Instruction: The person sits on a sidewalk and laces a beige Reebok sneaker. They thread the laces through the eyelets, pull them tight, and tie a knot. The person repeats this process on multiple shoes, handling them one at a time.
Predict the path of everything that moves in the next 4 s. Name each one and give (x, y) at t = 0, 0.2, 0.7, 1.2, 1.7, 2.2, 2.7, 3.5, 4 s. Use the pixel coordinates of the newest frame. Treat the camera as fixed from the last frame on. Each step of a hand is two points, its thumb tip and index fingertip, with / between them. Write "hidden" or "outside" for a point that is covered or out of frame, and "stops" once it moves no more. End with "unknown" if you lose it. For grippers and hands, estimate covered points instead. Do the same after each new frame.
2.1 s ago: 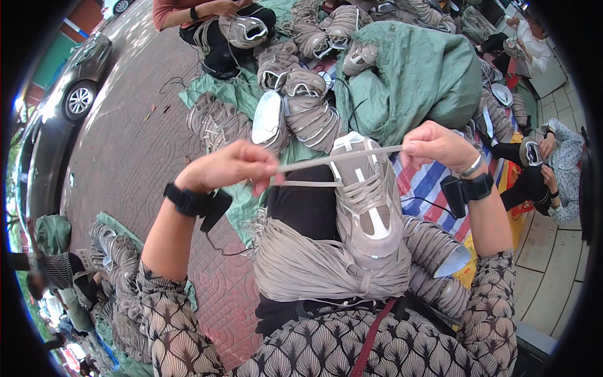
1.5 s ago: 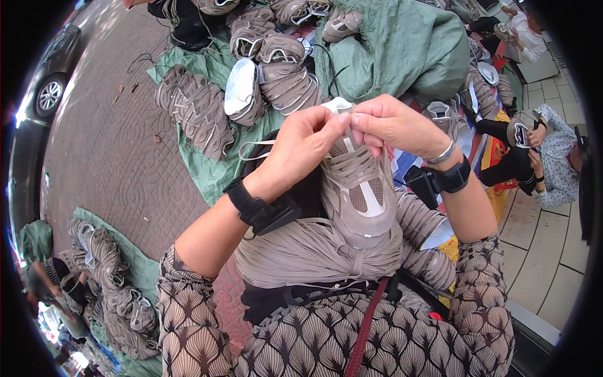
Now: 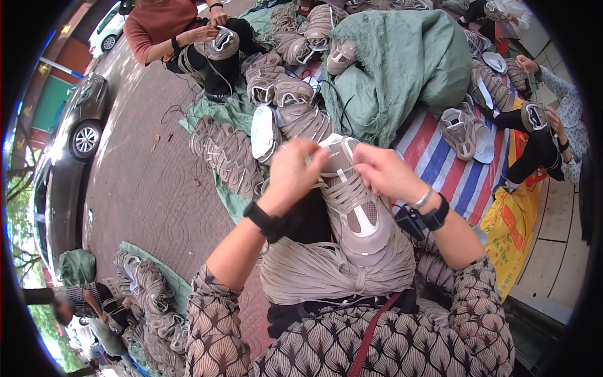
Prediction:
beige flat shoelace: (347, 184) (361, 171) (367, 186) (349, 182) (296, 162) (330, 193) (344, 177) (348, 194) (350, 189)
left hand: (324, 154)/(319, 151) (337, 136)/(344, 124) (341, 145)/(352, 143) (327, 142)/(324, 140) (234, 159)/(224, 163) (323, 189)/(323, 199) (269, 197)/(273, 209) (353, 224)/(337, 217) (330, 180)/(325, 177)
right hand: (357, 172)/(358, 168) (456, 153)/(454, 147) (487, 216)/(486, 213) (434, 178)/(434, 166) (320, 163)/(309, 155) (349, 190)/(315, 148) (436, 135)/(416, 125) (353, 215)/(352, 220) (359, 167)/(358, 164)

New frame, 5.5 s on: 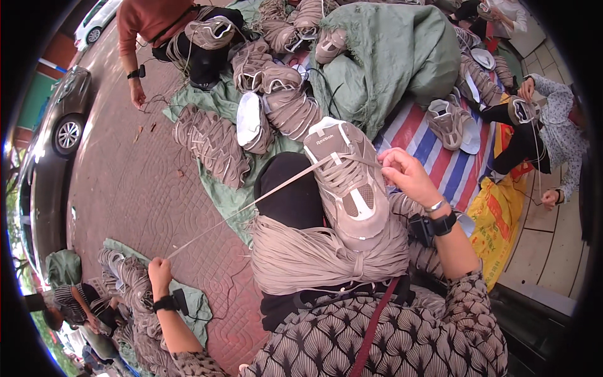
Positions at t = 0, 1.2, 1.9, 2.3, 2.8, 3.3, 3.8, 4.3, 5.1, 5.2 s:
beige flat shoelace: (316, 168) (334, 163) (340, 169) (338, 171) (338, 166) (340, 168) (339, 166) (339, 169) (334, 160) (330, 158)
left hand: (165, 260)/(166, 265) (284, 186)/(282, 174) (311, 169)/(306, 176) (309, 177)/(302, 182) (305, 166)/(308, 162) (311, 174)/(307, 178) (314, 173)/(311, 175) (309, 174)/(315, 158) (314, 139)/(315, 140) (301, 95)/(302, 99)
right hand: (384, 169)/(385, 166) (405, 137)/(400, 129) (354, 154)/(356, 152) (348, 147)/(350, 146) (373, 141)/(367, 144) (367, 144)/(362, 139) (363, 145)/(360, 139) (370, 150)/(356, 135) (316, 98)/(320, 102) (314, 73)/(315, 74)

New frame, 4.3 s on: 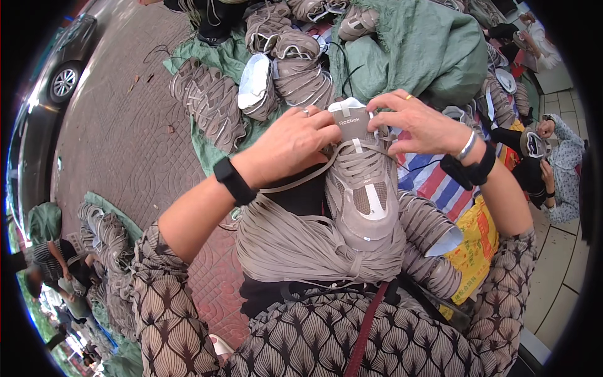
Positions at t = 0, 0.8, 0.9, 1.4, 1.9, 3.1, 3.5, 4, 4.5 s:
beige flat shoelace: (356, 158) (353, 147) (349, 144) (351, 142) (344, 141) (361, 151) (358, 153) (330, 135) (310, 135)
left hand: (322, 156)/(333, 140) (336, 118)/(335, 119) (332, 66)/(333, 71) (338, 31)/(356, 39) (252, 23)/(258, 22) (359, 127)/(357, 121) (364, 135)/(364, 130) (251, 93)/(247, 90) (198, 131)/(196, 135)
right hand: (393, 146)/(383, 127) (349, 74)/(352, 80) (353, 47)/(353, 48) (336, 1)/(329, 10) outside (392, 134)/(366, 112) (377, 129)/(368, 109) (382, 126)/(370, 110) (385, 122)/(375, 109)

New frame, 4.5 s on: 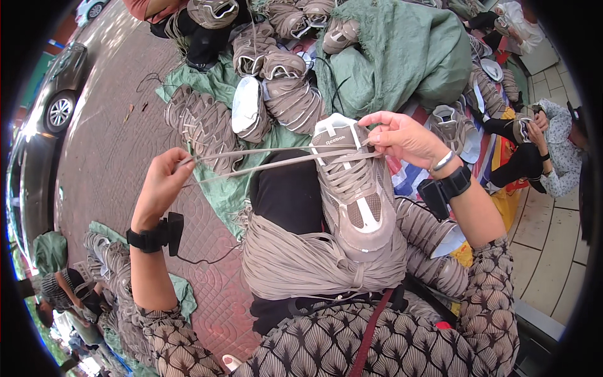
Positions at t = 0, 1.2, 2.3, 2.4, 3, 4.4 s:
beige flat shoelace: (301, 156) (285, 181) (333, 181) (333, 180) (352, 145) (350, 168)
left hand: (195, 162)/(194, 166) (162, 168)/(168, 159) (316, 169)/(312, 155) (317, 169)/(312, 156) (343, 93)/(347, 96) (359, 148)/(359, 144)
right hand: (372, 135)/(362, 123) (334, 187)/(329, 179) (347, 181)/(342, 179) (346, 178)/(342, 177) (411, 87)/(396, 84) (373, 140)/(370, 129)

